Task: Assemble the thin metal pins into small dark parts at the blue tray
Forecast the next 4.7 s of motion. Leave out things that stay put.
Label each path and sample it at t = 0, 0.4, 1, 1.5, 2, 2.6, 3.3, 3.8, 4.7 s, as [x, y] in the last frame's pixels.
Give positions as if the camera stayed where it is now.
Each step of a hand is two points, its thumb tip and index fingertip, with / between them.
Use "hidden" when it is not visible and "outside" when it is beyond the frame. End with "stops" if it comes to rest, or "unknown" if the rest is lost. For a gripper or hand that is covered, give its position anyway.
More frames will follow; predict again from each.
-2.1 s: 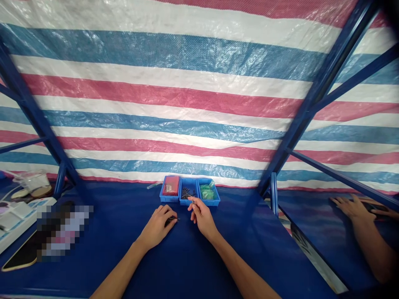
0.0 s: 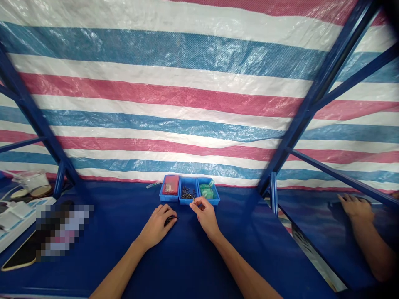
thin metal pin with dark sleeve: hidden [193, 207] [195, 206] [195, 205] [196, 202] [196, 201] [198, 200] [196, 200] [183, 219]

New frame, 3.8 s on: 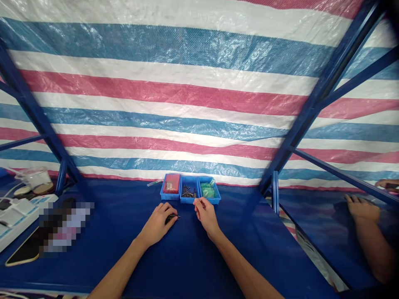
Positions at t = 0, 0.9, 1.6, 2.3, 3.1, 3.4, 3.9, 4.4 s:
thin metal pin with dark sleeve: [196, 199] [184, 217] hidden hidden hidden hidden hidden hidden
thin metal pin with dark sleeve: hidden hidden hidden [181, 215] [194, 206] stops
right hand: [195, 198]/[194, 205] [181, 220]/[180, 217] [182, 217]/[181, 218] [186, 213]/[184, 216] [191, 204]/[192, 207] [192, 202]/[189, 204] stops

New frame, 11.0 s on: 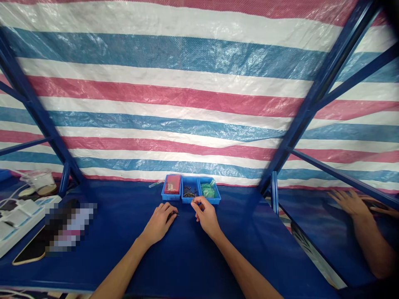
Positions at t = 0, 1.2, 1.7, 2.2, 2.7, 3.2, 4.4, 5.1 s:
thin metal pin with dark sleeve: [196, 203] [197, 204] [198, 201] [197, 202] [199, 200] [184, 218] hidden hidden
right hand: [193, 202]/[193, 204] [195, 203]/[192, 205] [196, 201]/[195, 202] [193, 201]/[195, 209] [195, 200]/[194, 199] [182, 221]/[182, 219] [195, 201]/[192, 204] [198, 198]/[197, 201]

